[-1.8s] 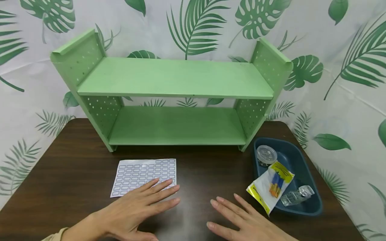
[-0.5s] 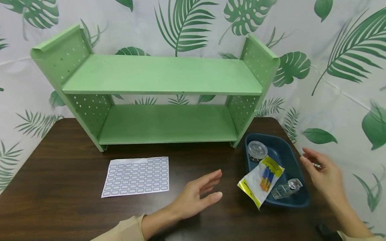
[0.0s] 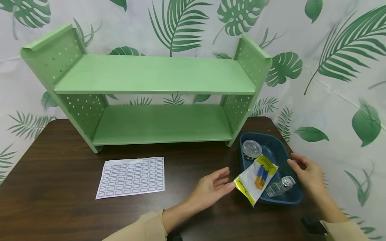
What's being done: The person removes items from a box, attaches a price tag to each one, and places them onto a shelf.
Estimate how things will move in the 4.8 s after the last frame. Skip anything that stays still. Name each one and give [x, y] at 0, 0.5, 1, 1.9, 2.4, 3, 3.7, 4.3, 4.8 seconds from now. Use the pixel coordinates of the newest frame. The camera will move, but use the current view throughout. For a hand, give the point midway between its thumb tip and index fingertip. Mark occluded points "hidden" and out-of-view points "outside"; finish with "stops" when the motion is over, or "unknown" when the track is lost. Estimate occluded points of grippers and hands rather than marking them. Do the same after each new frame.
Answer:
yellow and clear pack of paintbrushes: [256, 179] [256, 179] [256, 179] [259, 180] [257, 179] [246, 170] [202, 158] [198, 174] [197, 186]
left hand: [233, 176] [240, 179] [245, 183] [250, 191] [250, 186] [230, 166] [187, 154] [181, 183] [177, 200]

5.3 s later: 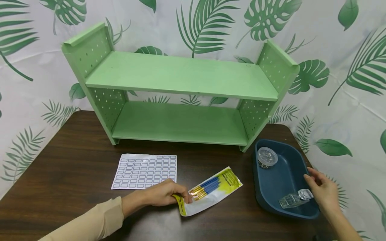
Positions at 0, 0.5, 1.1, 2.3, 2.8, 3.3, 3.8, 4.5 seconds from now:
left hand: [185, 202] [185, 203] [183, 209] [125, 157] stops

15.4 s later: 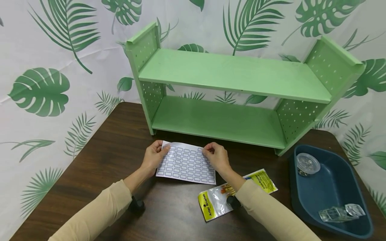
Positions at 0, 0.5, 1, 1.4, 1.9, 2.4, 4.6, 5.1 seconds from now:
small white price sticker: hidden hidden [215, 152] [224, 162] [234, 173] [240, 181] [244, 189] [242, 189]
left hand: [171, 147] [168, 146] [168, 146] [170, 147] [165, 145] [210, 166] unknown
right hand: [206, 150] [209, 150] [220, 152] [231, 162] [241, 173] [246, 180] [248, 186] [247, 186]

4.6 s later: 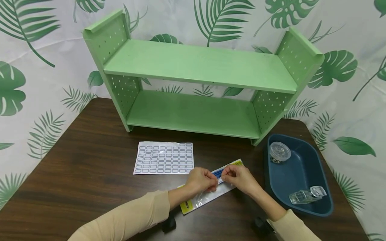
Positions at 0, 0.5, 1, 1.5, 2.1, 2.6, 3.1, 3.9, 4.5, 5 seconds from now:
right hand: [224, 177] [224, 178] [224, 178] [224, 178] [224, 178] [224, 178] [230, 173] stops

